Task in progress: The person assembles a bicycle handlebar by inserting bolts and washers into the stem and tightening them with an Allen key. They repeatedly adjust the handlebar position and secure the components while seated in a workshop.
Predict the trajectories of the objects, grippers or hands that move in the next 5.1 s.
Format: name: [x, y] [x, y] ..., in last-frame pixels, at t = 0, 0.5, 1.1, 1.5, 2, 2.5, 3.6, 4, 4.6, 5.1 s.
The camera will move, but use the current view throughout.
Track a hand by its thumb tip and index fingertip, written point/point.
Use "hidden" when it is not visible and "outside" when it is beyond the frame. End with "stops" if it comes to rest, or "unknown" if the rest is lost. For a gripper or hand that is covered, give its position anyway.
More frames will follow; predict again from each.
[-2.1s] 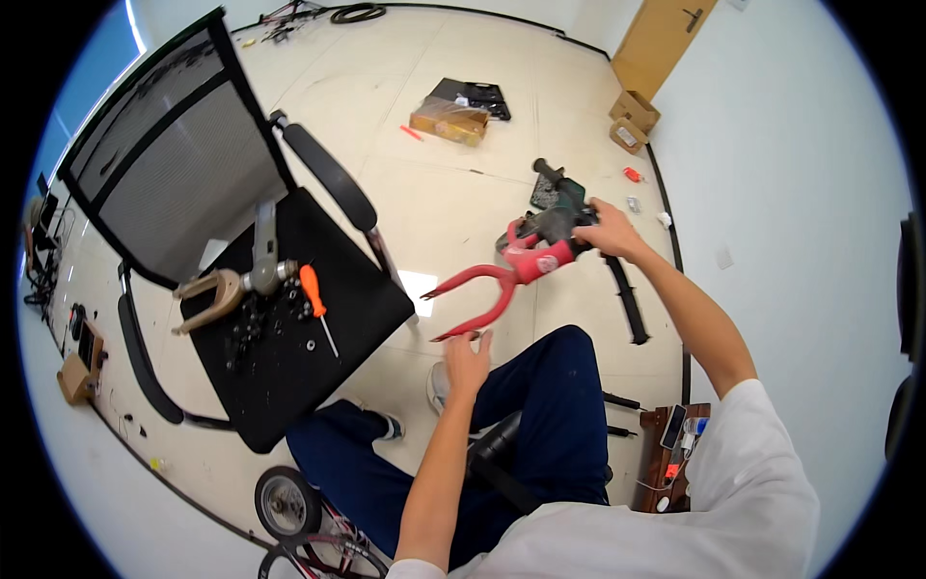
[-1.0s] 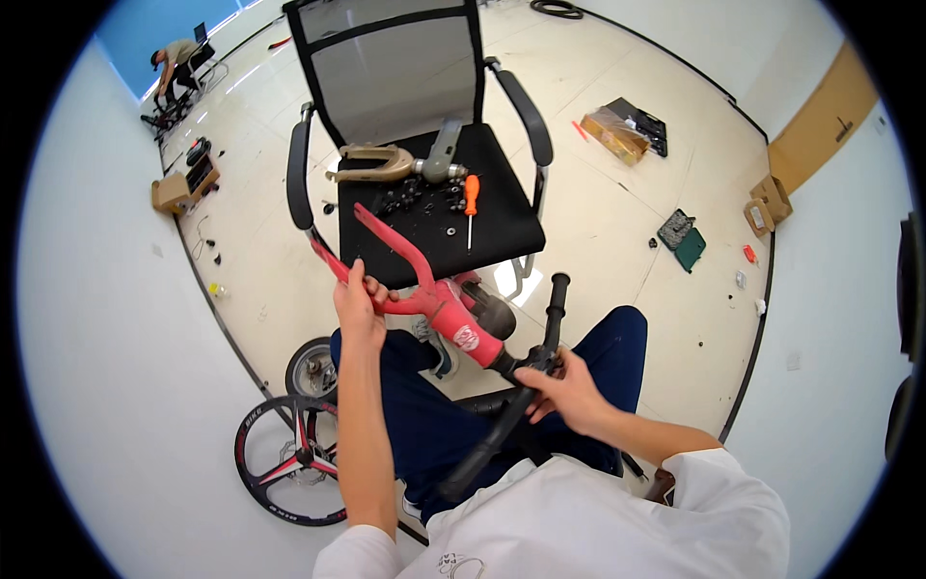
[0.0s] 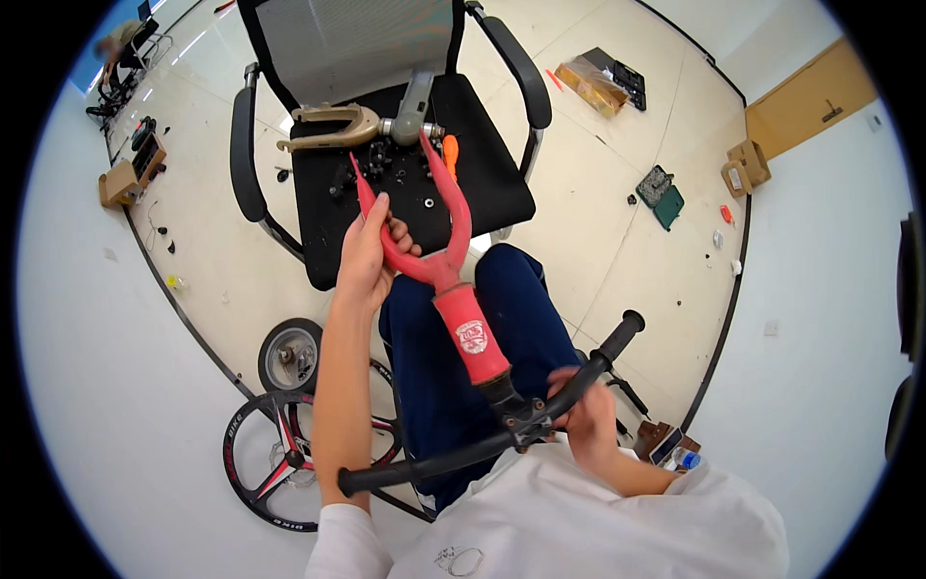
red bike frame with fork and black handlebar: [472, 336] [455, 344] [452, 399] [451, 408] [457, 397] [427, 342] [428, 316] [422, 341] [418, 339] [430, 293]
long black Allen key: hidden hidden hidden hidden hidden hidden hidden hidden [460, 85] [520, 329]
small black Allen key: hidden hidden hidden hidden hidden [517, 138] [475, 386] [462, 142] [468, 152] [468, 152]
left hand: [383, 195]/[393, 211] [419, 496]/[397, 450] [421, 504]/[404, 482] [410, 505]/[391, 484] [424, 503]/[403, 481] [417, 480]/[381, 460] [422, 457]/[391, 444] [405, 477]/[378, 449] [395, 469]/[362, 443] [408, 432]/[378, 418]
right hand: [571, 393]/[559, 378] [603, 382]/[589, 379] [422, 188]/[422, 184] [415, 166]/[413, 165] [413, 161]/[416, 162] [498, 91]/[501, 106] [509, 376]/[498, 369] [460, 150]/[470, 148] [452, 95]/[461, 91] [552, 323]/[552, 311]

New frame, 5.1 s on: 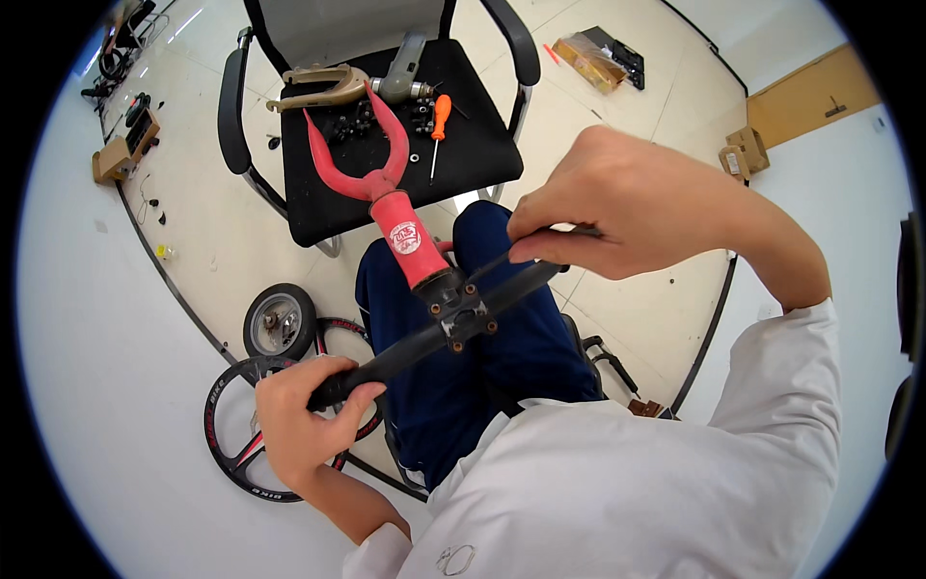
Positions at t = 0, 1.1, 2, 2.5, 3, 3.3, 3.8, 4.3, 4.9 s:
red bike frame with fork and black handlebar: [407, 237] [391, 248] [375, 252] [398, 245] [395, 245] [394, 245] [392, 246] [379, 221] [385, 234]
long black Allen key: [496, 262] [472, 284] [469, 233] [458, 214] [501, 227] [510, 237] [508, 242] [496, 210] [497, 229]
left hand: [379, 387]/[348, 371] [384, 390]/[350, 377] [378, 391]/[348, 379] [385, 390]/[354, 378] [378, 391]/[351, 379] [376, 392]/[350, 380] [371, 393]/[345, 373] [432, 294]/[391, 271] [449, 304]/[418, 269]
right hand: [531, 256]/[532, 243] [499, 265]/[502, 254] [516, 232]/[524, 221] [451, 213]/[447, 202] [479, 242]/[510, 223] [487, 251]/[517, 229] [485, 254]/[515, 232] [473, 215]/[502, 200] [474, 236]/[505, 224]

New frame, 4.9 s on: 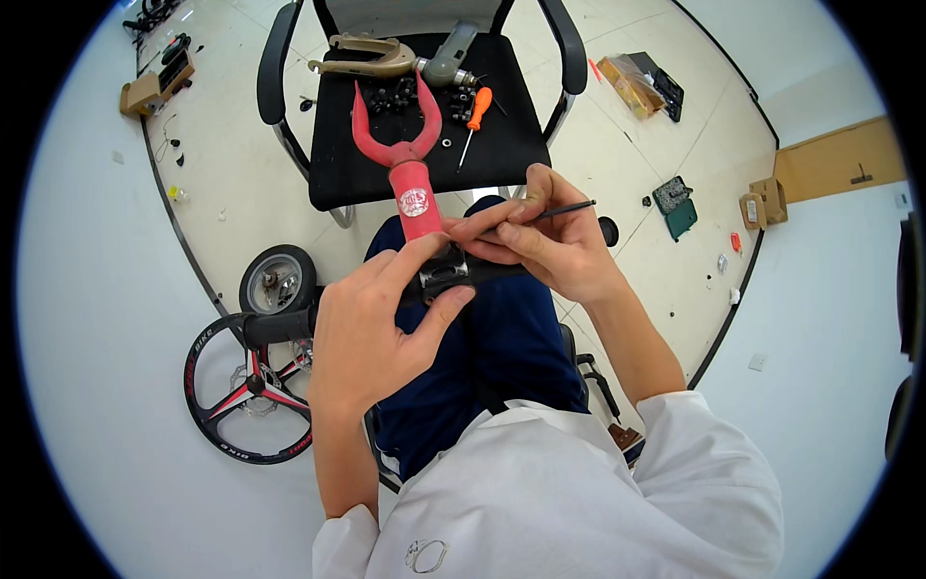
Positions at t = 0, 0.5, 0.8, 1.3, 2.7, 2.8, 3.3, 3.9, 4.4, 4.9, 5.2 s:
red bike frame with fork and black handlebar: [414, 203] [415, 224] [401, 286] [382, 325] [468, 236] [468, 231] [459, 207] [453, 195] [449, 195] [451, 192] [458, 191]
long black Allen key: [527, 220] [537, 286] [530, 374] [504, 380] [523, 357] [521, 350] [528, 268] [507, 267] stops
left hand: [465, 285]/[440, 245] [471, 314]/[460, 281] [439, 397]/[448, 358] [416, 420]/[419, 391] [513, 330]/[507, 306] [512, 325]/[508, 301] [525, 320]/[494, 284] [506, 306]/[481, 264] [506, 304]/[483, 264] [523, 312]/[486, 258] [515, 297]/[476, 264]
right hand: [502, 222]/[535, 217] [520, 290]/[547, 283] [501, 387]/[527, 375] [477, 393]/[492, 389] [540, 359]/[533, 341] [535, 357]/[523, 338] [542, 276]/[539, 258] [528, 270]/[517, 254] [528, 271]/[506, 258] [516, 269]/[538, 247] [518, 262]/[546, 248]

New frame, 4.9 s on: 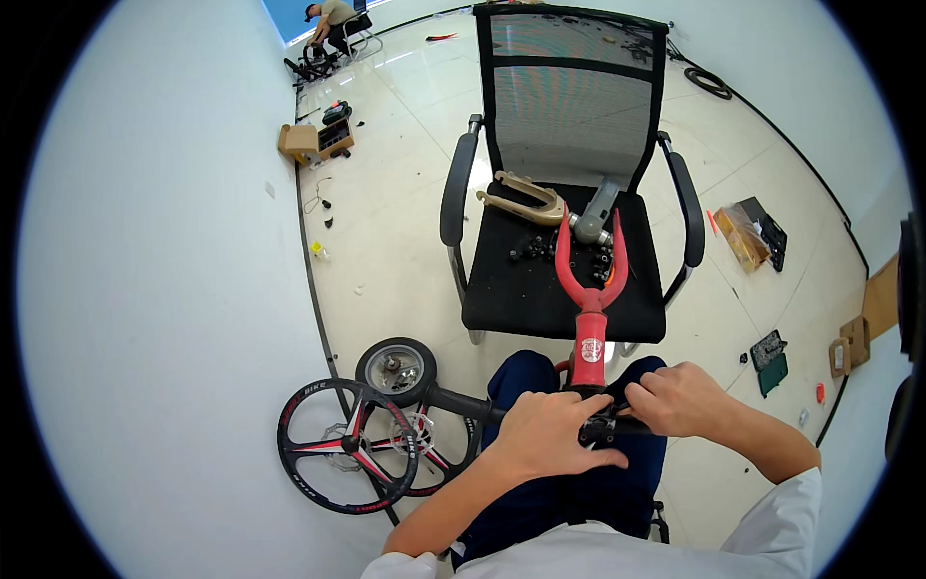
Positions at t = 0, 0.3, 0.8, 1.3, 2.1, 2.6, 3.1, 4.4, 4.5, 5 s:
red bike frame with fork and black handlebar: [590, 349] [594, 347] [593, 349] [584, 348] [594, 341] [594, 351] [591, 343] [571, 335] [573, 336] [584, 349]
long black Allen key: [622, 413] [621, 409] hidden hidden hidden [610, 359] hidden [610, 407] [614, 406] [611, 365]
left hand: [622, 447]/[604, 402] [617, 435]/[595, 406] [622, 430]/[598, 408] [611, 432]/[591, 410] [610, 437]/[586, 413] [618, 436]/[588, 413] [624, 424]/[608, 383] [513, 411]/[474, 407] [513, 411]/[475, 409] [523, 433]/[493, 423]
right hand: [623, 414]/[644, 400] [626, 409]/[649, 401] [627, 411]/[641, 417] [610, 410]/[643, 414] [591, 405]/[614, 368] [618, 321]/[617, 308] [515, 350]/[560, 369] [605, 469]/[608, 450] [623, 461]/[623, 440] [605, 325]/[588, 315]

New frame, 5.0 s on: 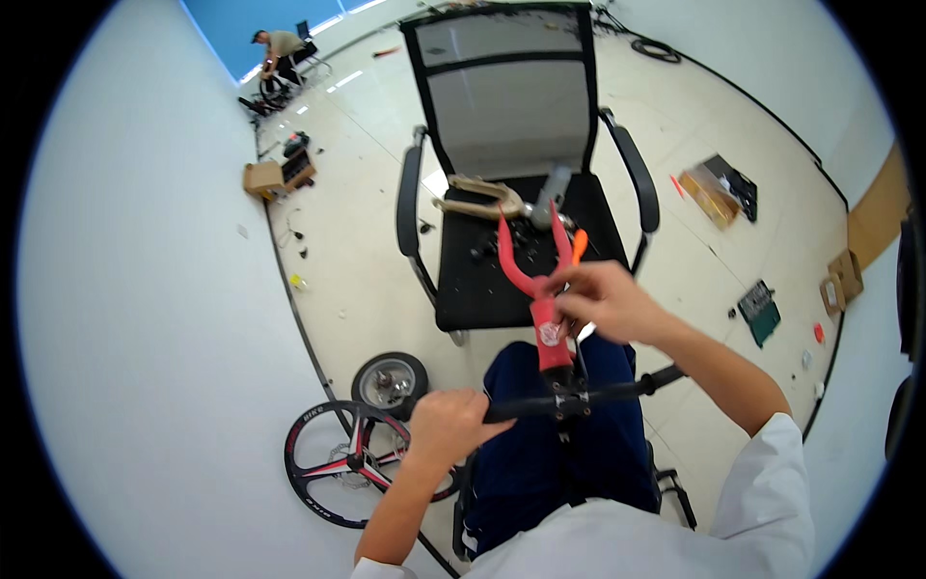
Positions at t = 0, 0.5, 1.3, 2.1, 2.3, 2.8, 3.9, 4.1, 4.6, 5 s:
long black Allen key: [574, 345] [587, 348] [606, 352] [567, 338] [557, 334] [532, 324] [529, 353] [519, 365] [531, 394] [586, 418]
left hand: [506, 423]/[474, 417] [502, 416]/[471, 410] [503, 412]/[462, 416] [518, 413]/[473, 417] [517, 413]/[472, 417] [517, 410]/[473, 413] [507, 411]/[473, 411] [509, 413]/[473, 412] [507, 407]/[495, 408] [574, 449]/[568, 452]
right hand: [561, 307]/[545, 300] [527, 443]/[507, 432] [640, 325]/[630, 299] [498, 347]/[489, 341] [499, 356]/[484, 350] [507, 317]/[504, 320] [569, 378]/[577, 369] [571, 384]/[574, 370] [571, 387]/[560, 372] [596, 401]/[589, 377]

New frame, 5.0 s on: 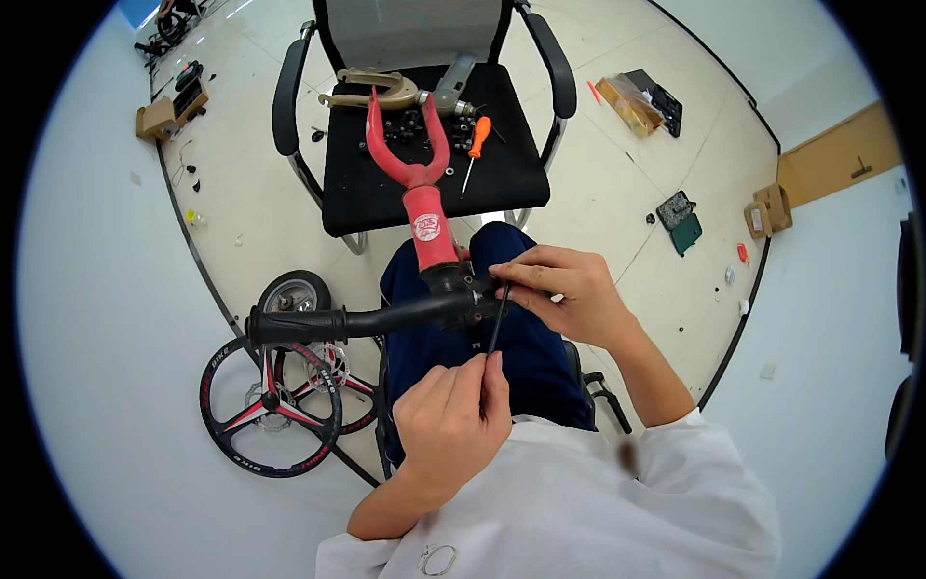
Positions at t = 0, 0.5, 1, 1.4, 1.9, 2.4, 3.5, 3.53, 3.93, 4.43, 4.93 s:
long black Allen key: [499, 318] [501, 304] [506, 242] [465, 212] [468, 254] [512, 267] [495, 276] [495, 271] [472, 207] [472, 268] [465, 225]
left hand: [489, 358]/[482, 362] [470, 340]/[477, 298] [403, 281]/[363, 305] [401, 282]/[365, 309] [403, 290]/[368, 305] stops
right hand: [509, 297]/[497, 267] [492, 315]/[509, 264] [548, 253]/[526, 226] [456, 176]/[442, 163] [420, 362]/[413, 336] [563, 311]/[548, 286] [528, 350]/[513, 334] [541, 341]/[525, 322] [473, 160]/[451, 152] [476, 374]/[473, 353] [459, 187]/[451, 177]

